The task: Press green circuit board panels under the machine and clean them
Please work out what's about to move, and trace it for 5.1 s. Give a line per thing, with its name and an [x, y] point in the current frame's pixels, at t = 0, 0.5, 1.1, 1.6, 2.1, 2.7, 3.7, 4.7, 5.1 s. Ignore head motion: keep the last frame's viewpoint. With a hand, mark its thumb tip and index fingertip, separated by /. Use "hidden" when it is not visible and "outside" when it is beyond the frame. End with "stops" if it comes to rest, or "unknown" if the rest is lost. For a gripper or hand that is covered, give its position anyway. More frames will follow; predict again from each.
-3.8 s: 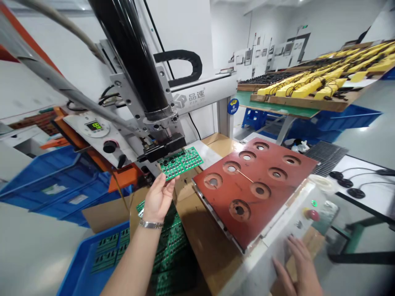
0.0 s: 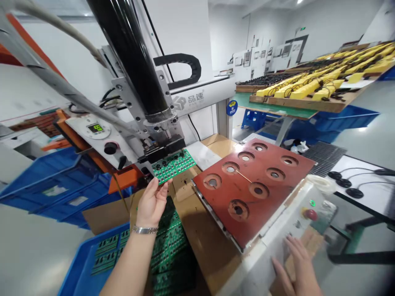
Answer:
green circuit board panel: [173, 167] [176, 165] [180, 161] [181, 161] [180, 163] [179, 168] [194, 222] stops
green circuit board panel: hidden hidden hidden hidden hidden hidden [172, 245] [168, 241] [145, 235]
left hand: [158, 179]/[158, 178] [162, 177]/[162, 177] [165, 173]/[165, 174] [167, 172]/[168, 172] [165, 174]/[166, 174] [161, 179]/[164, 176] [164, 248]/[166, 240] [153, 250]/[154, 243] [121, 251]/[126, 243]

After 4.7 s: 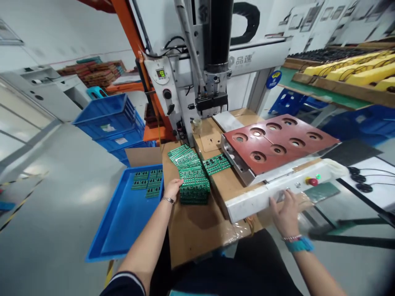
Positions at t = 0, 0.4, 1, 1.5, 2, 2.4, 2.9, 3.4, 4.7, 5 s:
green circuit board panel: [191, 175] [179, 165] [222, 128] [231, 119] [233, 117] [234, 117] [233, 119] [232, 118] stops
left hand: [182, 176]/[181, 174] [165, 168]/[166, 166] [204, 127]/[206, 126] [214, 119]/[215, 117] [217, 118]/[217, 117] [217, 120]/[218, 117] [216, 121]/[217, 119] [215, 117]/[217, 115] stops

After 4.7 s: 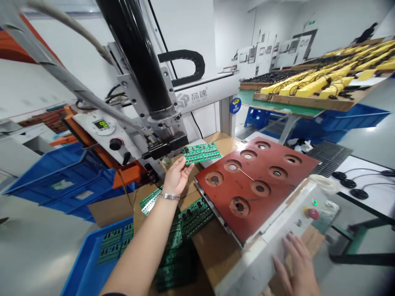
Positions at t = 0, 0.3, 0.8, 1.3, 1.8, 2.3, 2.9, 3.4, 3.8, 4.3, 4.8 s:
green circuit board panel: [201, 153] [200, 154] [197, 157] [197, 157] [196, 159] [196, 156] [194, 154] [193, 153] [195, 155] [193, 154] [186, 160]
left hand: [181, 156]/[183, 153] [180, 158]/[182, 155] [177, 162]/[179, 159] [178, 163]/[178, 161] [179, 167]/[178, 163] [177, 163]/[177, 161] [175, 161]/[175, 159] [174, 160]/[174, 157] [176, 161]/[176, 159] [173, 161]/[174, 159] [165, 170]/[165, 167]

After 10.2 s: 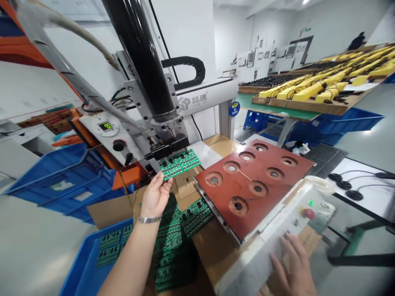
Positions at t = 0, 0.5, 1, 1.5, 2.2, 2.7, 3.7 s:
green circuit board panel: [179, 164] [177, 163] [178, 162] [177, 163] outside outside outside
green circuit board panel: hidden hidden hidden hidden [171, 230] [171, 230] [155, 214]
left hand: [162, 176]/[160, 173] [160, 175]/[158, 171] [162, 174]/[160, 171] [160, 176]/[159, 173] outside outside [131, 241]/[132, 235]

